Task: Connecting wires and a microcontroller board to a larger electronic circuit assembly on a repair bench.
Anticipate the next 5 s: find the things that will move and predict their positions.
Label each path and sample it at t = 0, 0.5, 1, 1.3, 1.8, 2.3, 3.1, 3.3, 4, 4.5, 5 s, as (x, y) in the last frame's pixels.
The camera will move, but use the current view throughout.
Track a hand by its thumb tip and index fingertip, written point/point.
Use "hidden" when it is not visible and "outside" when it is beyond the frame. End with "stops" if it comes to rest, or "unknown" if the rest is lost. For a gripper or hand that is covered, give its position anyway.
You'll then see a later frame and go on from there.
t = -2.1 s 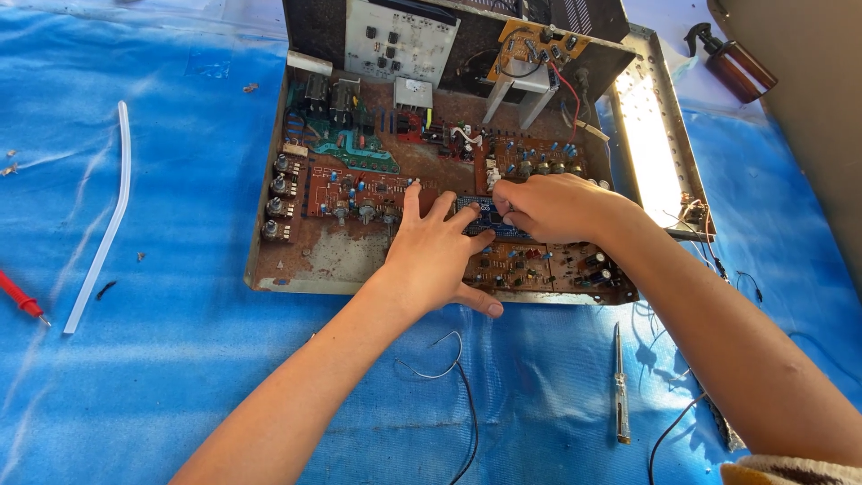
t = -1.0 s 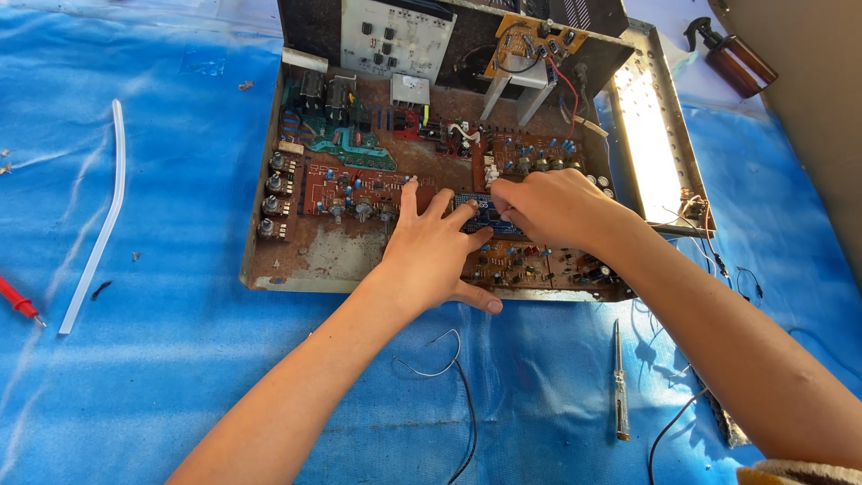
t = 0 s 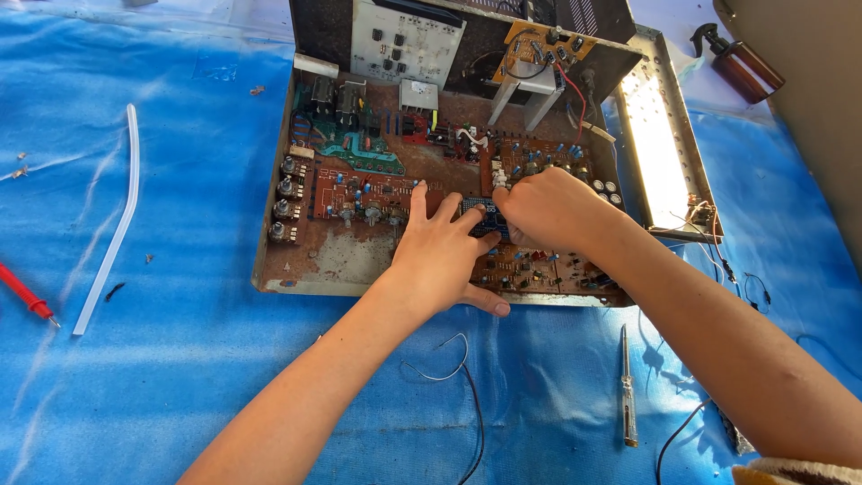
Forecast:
left hand: (508, 315)/(491, 240) (510, 313)/(491, 241) (490, 314)/(497, 238) (491, 316)/(498, 238) (488, 309)/(494, 241) (486, 309)/(493, 242) (486, 311)/(493, 243) stops
right hand: (523, 215)/(526, 212) (529, 205)/(539, 212) (606, 260)/(602, 263) (609, 275)/(598, 279) (592, 291)/(598, 291) (589, 289)/(591, 287) (603, 278)/(602, 280) (629, 267)/(622, 267) (597, 294)/(596, 285) (638, 264)/(631, 251) (615, 282)/(612, 273)

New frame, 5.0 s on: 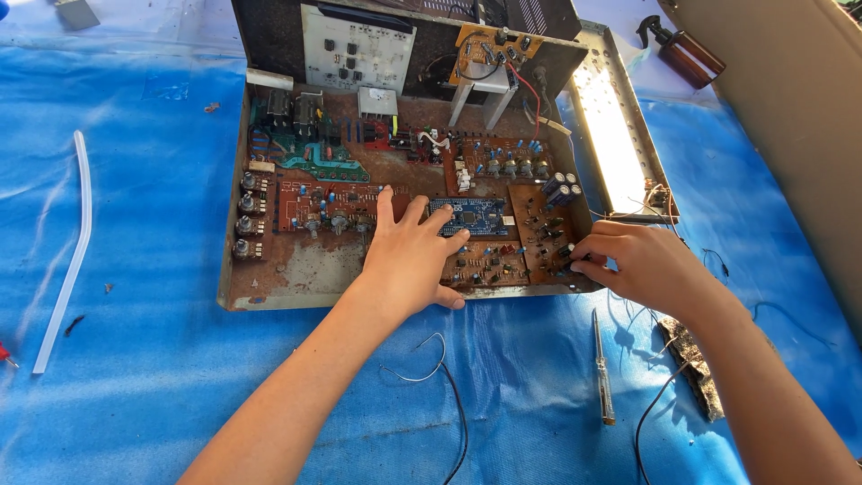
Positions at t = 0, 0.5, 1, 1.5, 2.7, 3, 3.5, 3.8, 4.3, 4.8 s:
right hand: (578, 267)/(576, 259) (578, 261)/(579, 258) (548, 219)/(545, 218) (540, 221)/(537, 219) (514, 272)/(508, 269) (507, 279)/(506, 281) (502, 280)/(502, 283) (507, 279)/(497, 273) stops

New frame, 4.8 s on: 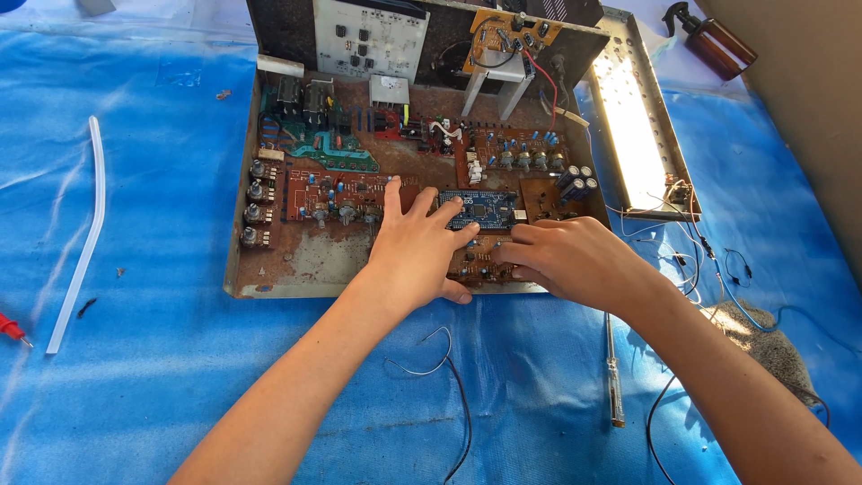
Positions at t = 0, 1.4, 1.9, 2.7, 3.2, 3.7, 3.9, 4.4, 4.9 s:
right hand: (516, 275)/(510, 267) (523, 285)/(497, 278) (522, 285)/(497, 279) (507, 284)/(493, 279) (506, 283)/(493, 275) (496, 273)/(488, 275) stops

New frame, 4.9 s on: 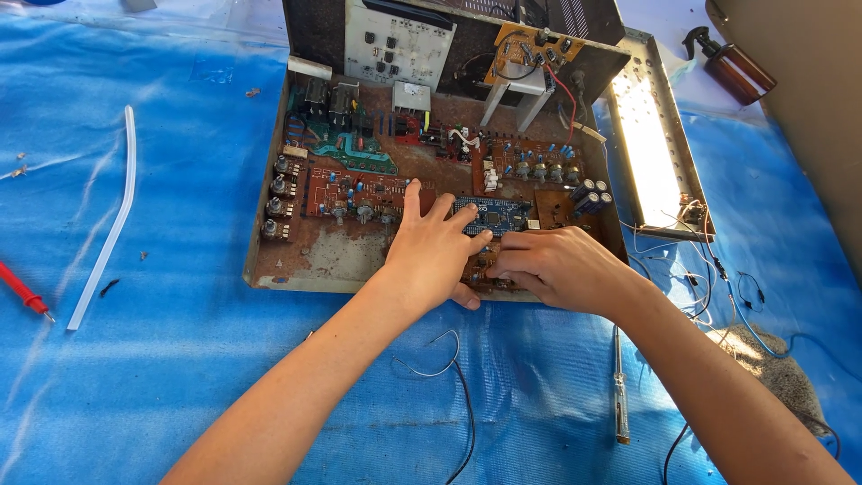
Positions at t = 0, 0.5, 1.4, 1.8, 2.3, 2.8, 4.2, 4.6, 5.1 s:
right hand: (506, 274)/(503, 280) (505, 269)/(505, 277) (502, 278)/(507, 283) (500, 288)/(503, 291) (491, 287)/(502, 291) (518, 271)/(517, 274) (510, 292)/(510, 290) (508, 290)/(515, 294) (504, 294)/(511, 299)

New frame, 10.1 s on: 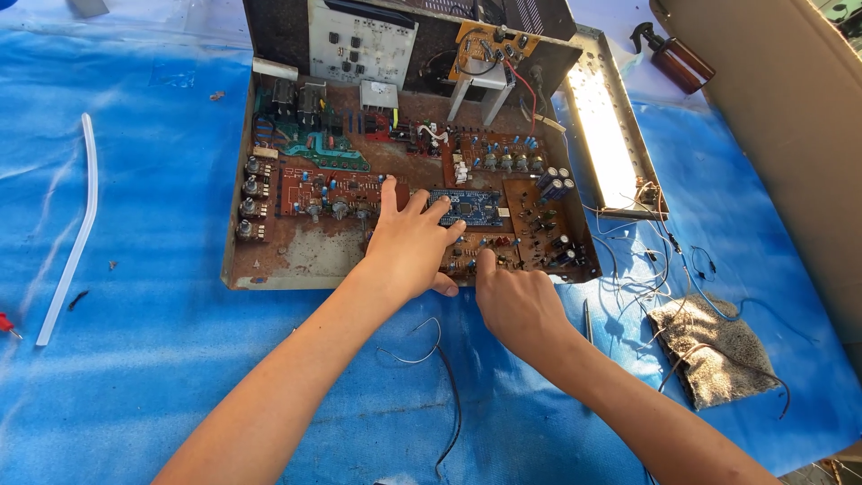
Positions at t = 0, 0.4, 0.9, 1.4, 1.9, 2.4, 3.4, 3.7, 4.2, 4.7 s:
long dark insulated wire: (700, 345) (700, 345) (700, 345) (700, 345) (700, 345) (715, 370) (718, 372) (684, 373) (671, 365) (676, 366)
left hand: (456, 292)/(459, 229) (455, 293)/(459, 229) (455, 292)/(459, 229) (456, 292)/(459, 230) (456, 290)/(459, 228) (460, 290)/(460, 229) (466, 276)/(460, 230) stops
right hand: (489, 284)/(492, 276) (491, 288)/(490, 259) (486, 291)/(488, 258) (476, 292)/(483, 276) (480, 287)/(482, 281) (541, 298)/(543, 302) (613, 276)/(638, 245) (520, 270)/(508, 265) (481, 277)/(487, 277) (482, 276)/(489, 273)

